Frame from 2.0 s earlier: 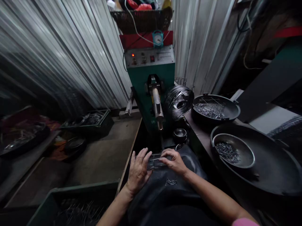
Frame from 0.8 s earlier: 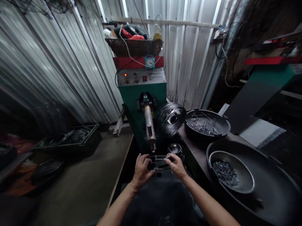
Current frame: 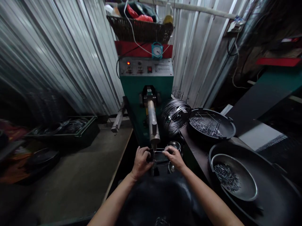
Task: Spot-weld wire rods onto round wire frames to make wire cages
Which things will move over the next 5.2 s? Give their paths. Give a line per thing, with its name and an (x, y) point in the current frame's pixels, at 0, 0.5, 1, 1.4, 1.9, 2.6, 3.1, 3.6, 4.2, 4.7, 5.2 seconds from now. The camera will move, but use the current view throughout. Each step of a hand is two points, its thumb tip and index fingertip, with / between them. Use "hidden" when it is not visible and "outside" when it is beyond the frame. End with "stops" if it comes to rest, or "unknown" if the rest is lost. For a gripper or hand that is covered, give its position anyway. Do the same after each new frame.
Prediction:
oval wire cage frame: (157, 157) (158, 157) (154, 158) (155, 161) (159, 166) (156, 166) (155, 169) (155, 173) (163, 171) (151, 171) (153, 170)
flat dark metal hand tool: (259, 210) (259, 210) (259, 210) (259, 210) (259, 210) (259, 210) (259, 210) (258, 206) (247, 189) (177, 180) (175, 169)
left hand: (152, 159)/(149, 157) (151, 160)/(149, 158) (155, 172)/(155, 166) (172, 174)/(164, 163) (164, 174)/(159, 170) (158, 170)/(153, 169) unknown
right hand: (163, 152)/(165, 154) (163, 151)/(165, 154) (172, 156)/(172, 154) (174, 158)/(173, 157) (175, 170)/(174, 171) (169, 166)/(168, 167) (205, 195)/(203, 188) (263, 218)/(257, 212) (243, 194)/(240, 184) (174, 183)/(172, 177) (170, 170)/(171, 166)

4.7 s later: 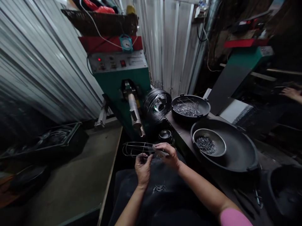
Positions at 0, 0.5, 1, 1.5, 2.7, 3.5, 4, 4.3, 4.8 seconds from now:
oval wire cage frame: (140, 150) (142, 150) (141, 143) (138, 143) (142, 143) (138, 145) (139, 144) (140, 143) (140, 141)
flat dark metal hand tool: (160, 150) (160, 144) (157, 137) (152, 136) (161, 136) (156, 134) (153, 136) (149, 132) (157, 134)
left hand: (152, 155)/(146, 155) (152, 153)/(147, 154) (150, 146)/(145, 147) (150, 146)/(145, 147) (146, 144)/(142, 146) (135, 147)/(132, 151) (135, 146)/(132, 149) (135, 144)/(133, 147) (147, 144)/(136, 144)
right hand: (158, 152)/(156, 149) (155, 146)/(156, 143) (152, 138)/(153, 137) (146, 138)/(148, 137) (157, 137)/(157, 136) (152, 137)/(151, 135) (149, 138)/(149, 136) (146, 135)/(146, 134) (155, 136)/(155, 135)

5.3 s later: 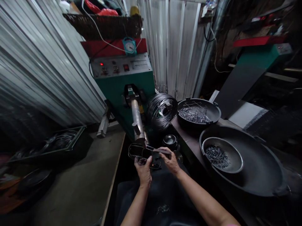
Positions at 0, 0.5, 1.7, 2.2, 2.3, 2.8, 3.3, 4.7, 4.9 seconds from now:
oval wire cage frame: (144, 154) (144, 155) (139, 165) (142, 164) (143, 166) (142, 168) (144, 169) (146, 154) (147, 154)
flat dark metal hand tool: (162, 151) (163, 148) (165, 165) (165, 166) (165, 165) (165, 166) (163, 164) (163, 147) (163, 147)
left hand: (150, 156)/(138, 155) (151, 157)/(139, 156) (129, 168)/(132, 166) (136, 167)/(135, 167) (136, 168)/(136, 168) (137, 170)/(134, 168) (142, 170)/(139, 170) (140, 155)/(141, 155) (140, 154)/(142, 154)
right hand: (160, 151)/(158, 148) (162, 149)/(160, 148) (164, 166)/(161, 165) (162, 168)/(160, 166) (162, 165)/(161, 165) (165, 168)/(163, 166) (159, 167)/(158, 160) (158, 149)/(158, 148) (159, 149)/(159, 149)

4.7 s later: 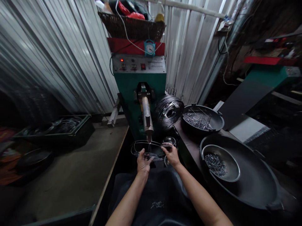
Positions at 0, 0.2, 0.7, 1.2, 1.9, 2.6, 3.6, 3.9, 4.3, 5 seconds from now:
flat dark metal hand tool: (166, 146) (167, 146) (170, 149) (172, 154) (159, 145) hidden (158, 144) (164, 146) (173, 151) (158, 142)
left hand: (143, 151)/(144, 151) (143, 150)/(145, 151) (162, 159)/(156, 154) (164, 161)/(158, 158) (154, 152)/(149, 151) (150, 152)/(145, 153) (141, 148)/(140, 152) (147, 157)/(140, 156) (157, 154)/(149, 153) (147, 150)/(142, 152)
right hand: (162, 147)/(162, 146) (162, 147)/(162, 147) (166, 150)/(165, 147) (168, 154)/(167, 152) (155, 145)/(155, 143) unknown

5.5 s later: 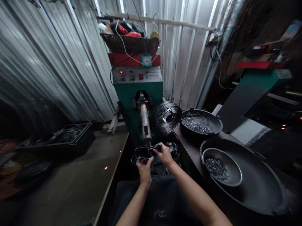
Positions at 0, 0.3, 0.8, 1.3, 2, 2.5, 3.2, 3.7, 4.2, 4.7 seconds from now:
oval wire cage frame: (148, 156) (149, 157) (151, 160) (146, 161) (148, 157) (148, 159) (148, 163) (161, 184) (155, 183) (150, 192)
flat dark metal hand tool: (157, 148) (169, 149) (169, 150) (160, 151) (158, 148) (174, 152) (182, 156) (168, 188) (169, 191) (170, 194)
left hand: (152, 157)/(142, 157) (152, 157)/(140, 156) (145, 159)/(143, 160) (139, 161)/(138, 163) (141, 159)/(141, 159) (149, 161)/(148, 160) (143, 165)/(147, 164) unknown
right hand: (153, 150)/(155, 149) (165, 151)/(165, 149) (165, 151)/(166, 149) (155, 155)/(155, 152) (153, 151)/(154, 150) (171, 153)/(172, 151) (180, 156)/(179, 153) (166, 192)/(166, 181) (168, 194)/(168, 183) (168, 192)/(163, 185)

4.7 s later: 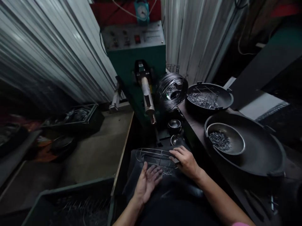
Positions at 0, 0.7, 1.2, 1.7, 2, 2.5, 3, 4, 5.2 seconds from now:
oval wire cage frame: (156, 158) (159, 160) (159, 164) (158, 165) (157, 164) (154, 162) (158, 155) (155, 129) (153, 133)
flat dark metal hand tool: (174, 159) (172, 162) (172, 168) (174, 169) (172, 164) (173, 159) (169, 154) (162, 126) (199, 162)
left hand: (148, 164)/(154, 165) (155, 162)/(151, 157) (155, 165)/(154, 159) (153, 178)/(154, 161) (151, 177)/(151, 155) (145, 175)/(140, 154) (147, 160)/(152, 151) (146, 129)/(150, 123) (142, 148)/(139, 141)
right hand: (172, 158)/(168, 153) (170, 160)/(166, 156) (169, 164)/(166, 159) (170, 166)/(167, 162) (170, 161)/(166, 156) (172, 158)/(166, 153) (169, 152)/(164, 149) (159, 126)/(159, 125) (194, 157)/(194, 154)

